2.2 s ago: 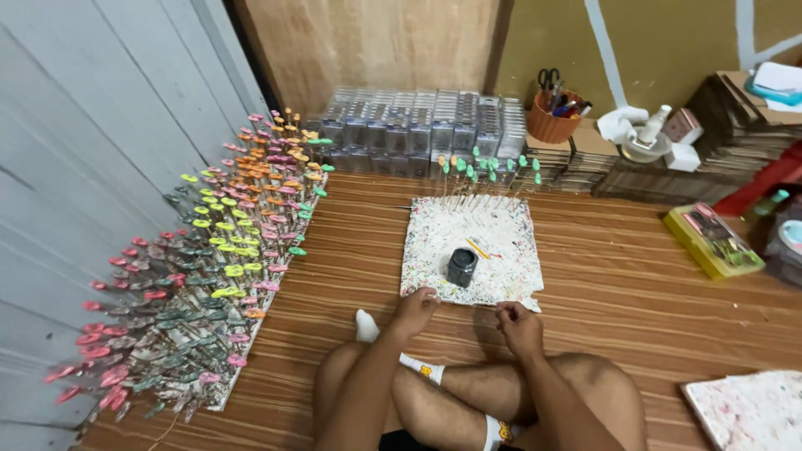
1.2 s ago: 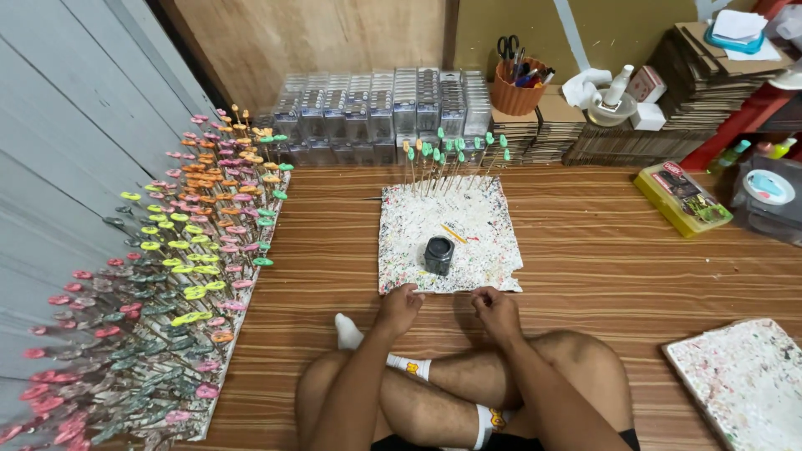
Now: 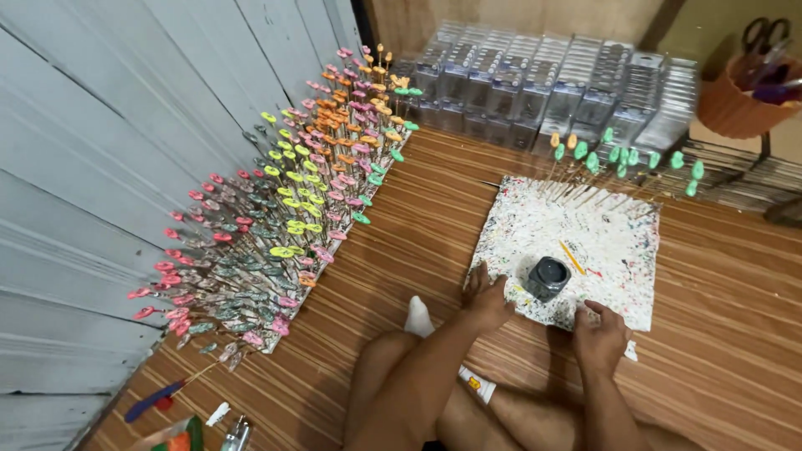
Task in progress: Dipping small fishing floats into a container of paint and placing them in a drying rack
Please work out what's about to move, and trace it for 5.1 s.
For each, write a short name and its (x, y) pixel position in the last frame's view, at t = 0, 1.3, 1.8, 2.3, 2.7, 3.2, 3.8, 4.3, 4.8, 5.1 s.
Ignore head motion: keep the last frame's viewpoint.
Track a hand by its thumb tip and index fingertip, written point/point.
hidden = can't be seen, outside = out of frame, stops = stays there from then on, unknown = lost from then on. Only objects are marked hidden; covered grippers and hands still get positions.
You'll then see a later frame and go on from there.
thin yellow paintbrush: (571, 257) (571, 257) (571, 257) (575, 263) (586, 283) (588, 314) (561, 325) (587, 327) (602, 331) (619, 338)
small white tissue scrap: hidden hidden hidden hidden hidden (512, 280) (529, 304) (543, 309) (552, 318) (562, 319)
left hand: (514, 304)/(503, 277) (516, 297)/(506, 255) (515, 297)/(507, 256) (520, 294)/(507, 256) (520, 299)/(503, 262) (525, 281)/(523, 269) (541, 312)/(543, 308) (554, 317)/(559, 308) (567, 326)/(569, 319) (578, 328)/(579, 322)
right hand: (582, 311)/(588, 307) (569, 286)/(578, 275) (564, 289)/(566, 269) (569, 285)/(572, 286) (587, 304)/(597, 289) (585, 318)/(591, 313) (571, 332)/(574, 325) (589, 333)/(592, 325) (603, 333)/(601, 322) (601, 331)/(595, 320)

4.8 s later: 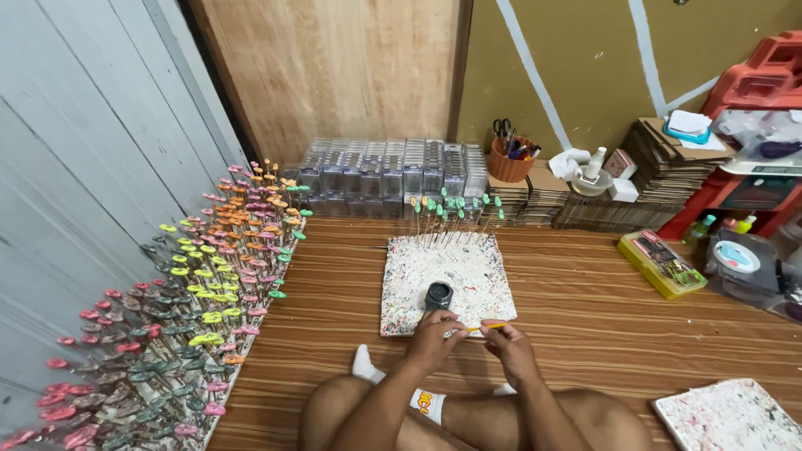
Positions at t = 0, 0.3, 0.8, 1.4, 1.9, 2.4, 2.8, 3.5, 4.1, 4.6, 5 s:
thin yellow paintbrush: (485, 327) (496, 326) (481, 330) (479, 338) (476, 338) (472, 337) (496, 322) (527, 296) (519, 267) (510, 288) (510, 307)
small white tissue scrap: (451, 333) (458, 331) hidden hidden hidden hidden (424, 327) hidden hidden hidden hidden
left hand: (463, 334)/(463, 329) (470, 333)/(470, 329) (455, 337)/(456, 334) (454, 346)/(455, 341) (454, 343)/(455, 341) (453, 341)/(454, 343) (437, 320)/(438, 320) (399, 293)/(375, 269) (427, 287)/(401, 259) (427, 307)/(405, 276) (425, 310)/(405, 278)
right hand: (487, 331)/(484, 324) (486, 329)/(480, 323) (470, 334)/(463, 330) (471, 338)/(464, 337) (468, 339)/(462, 337) (472, 332)/(463, 340) (497, 316)/(485, 317) (519, 298)/(516, 286) (486, 297)/(509, 258) (478, 315)/(504, 277) (480, 331)/(504, 294)

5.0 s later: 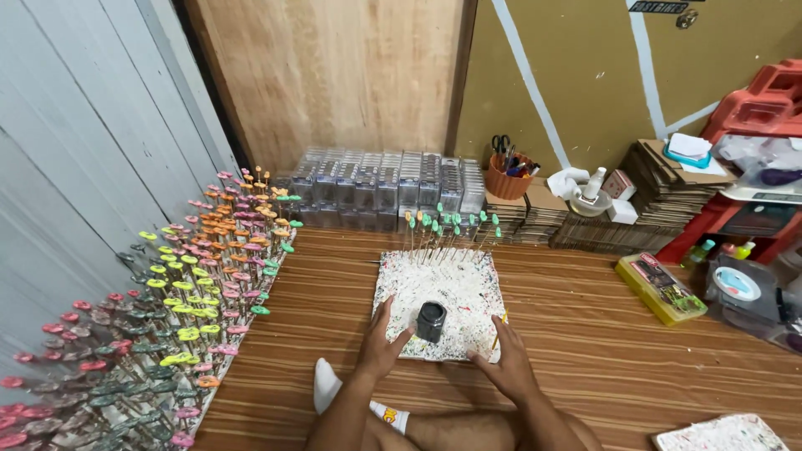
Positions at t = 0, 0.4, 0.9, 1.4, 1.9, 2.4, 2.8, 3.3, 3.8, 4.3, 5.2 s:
thin yellow paintbrush: (500, 330) (513, 331) (500, 336) (488, 319) (477, 315) (473, 314) stops
green float on a stick: (412, 222) (412, 222) (412, 222) (412, 222) (412, 222) (412, 222) (401, 219) (391, 216) (387, 210) (396, 210) (399, 213)
left hand: (411, 331)/(392, 296) (410, 308)/(390, 281) (395, 321)/(383, 304) (395, 315)/(390, 304) (405, 278)/(401, 268) (413, 267)/(410, 259) (408, 264)/(409, 256) (397, 256)/(397, 249) (396, 253)/(396, 248) (399, 255)/(398, 249) (400, 260)/(400, 252)
right hand: (468, 354)/(494, 315) (482, 362)/(506, 324) (473, 357)/(495, 320) (465, 340)/(483, 311) (466, 334)/(472, 308) (462, 330)/(468, 306) (459, 330)/(467, 305) (458, 331)/(467, 307) stops

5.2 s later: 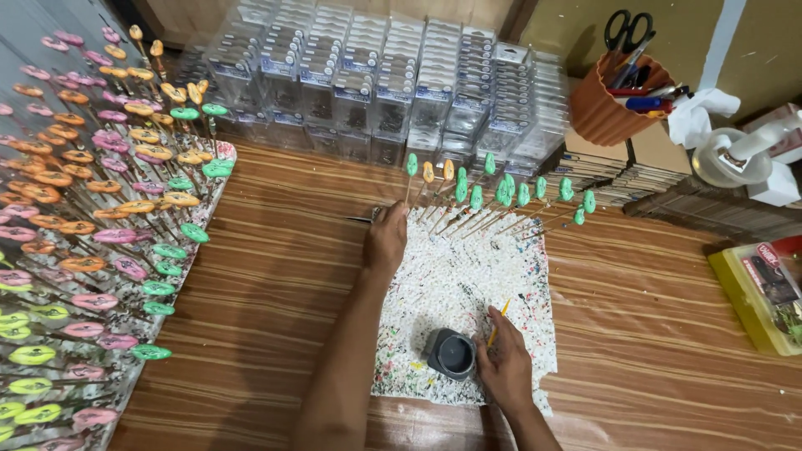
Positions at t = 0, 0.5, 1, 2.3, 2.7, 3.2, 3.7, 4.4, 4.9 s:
thin yellow paintbrush: (499, 322) (494, 317) (495, 328) outside outside outside hidden hidden hidden
left hand: (403, 216)/(405, 205) (406, 217)/(401, 203) (388, 239)/(382, 222) outside outside outside outside outside outside
right hand: (477, 345)/(494, 310) (490, 340)/(485, 318) (501, 343)/(502, 329) outside outside outside outside outside outside

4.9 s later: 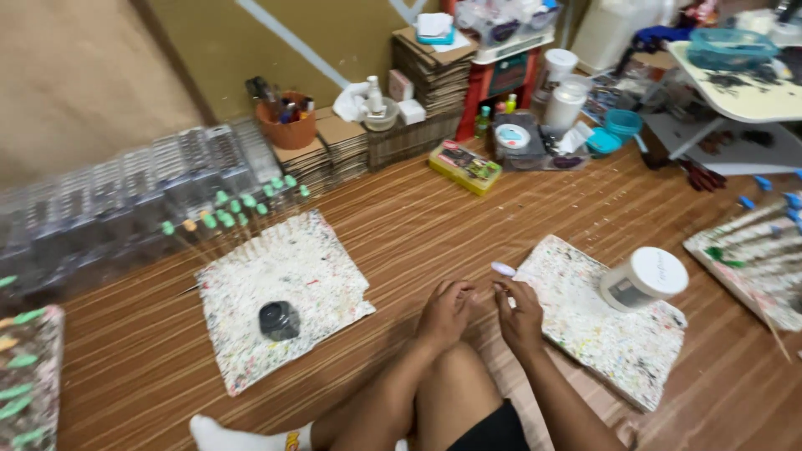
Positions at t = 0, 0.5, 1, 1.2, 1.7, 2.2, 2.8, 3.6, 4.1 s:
thin yellow paintbrush: hidden hidden (292, 288) (295, 287) (284, 291) (280, 295) (291, 268) (276, 285) (273, 289)
lavender float on a stick: (503, 269) (292, 291) (153, 289) (166, 274) (173, 278) (182, 280) (220, 288) (246, 306) (250, 307)
left hand: (477, 298)/(474, 285) (310, 320)/(312, 304) (193, 323)/(202, 312) (189, 312)/(200, 302) (195, 311)/(203, 300) (199, 310)/(211, 299) (226, 309)/(242, 304) (248, 323)/(261, 313) (250, 323)/(263, 318)
right hand: (497, 289)/(494, 280) (318, 324)/(312, 320) (281, 293)/(278, 300) (285, 288)/(281, 292) (281, 294)/(278, 295) (280, 299)/(277, 297) (293, 260)/(289, 266) (266, 297)/(259, 294) (259, 303)/(252, 302)

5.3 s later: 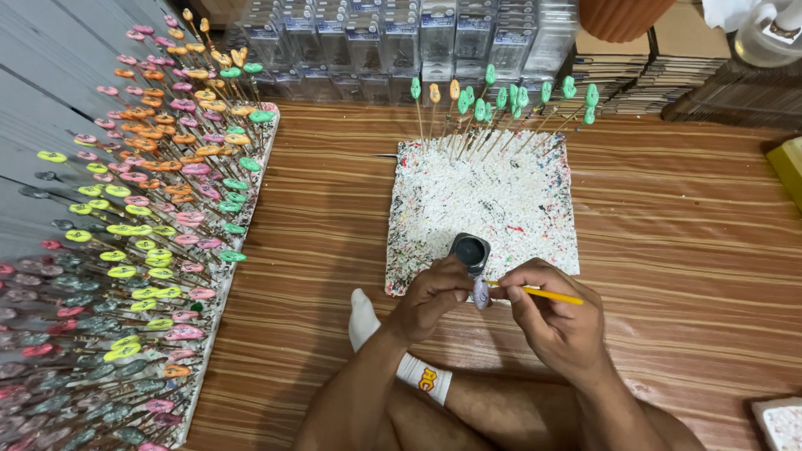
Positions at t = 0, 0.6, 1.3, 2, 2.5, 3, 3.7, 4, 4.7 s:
thin yellow paintbrush: (535, 292) (531, 301) (549, 278) (490, 249) (530, 266) (522, 270) (532, 262) (517, 274) (490, 249)
lavender float on a stick: (481, 293) (476, 289) (459, 259) (420, 203) (470, 247) (476, 250) (477, 252) (473, 251) (392, 204)
left hand: (462, 296)/(482, 300) (461, 294)/(473, 300) (450, 272)/(472, 282) (426, 242)/(435, 224) (491, 279)/(500, 267) (497, 285)/(508, 274) (500, 284)/(509, 274) (499, 283)/(504, 271) (405, 239)/(412, 225)
right hand: (509, 294)/(506, 283) (506, 300)/(502, 300) (538, 272)/(513, 280) (487, 254)/(487, 249) (524, 265)/(509, 257) (502, 272)/(501, 262) (519, 258)/(513, 255) (503, 267)/(499, 266) (489, 254)/(485, 249)

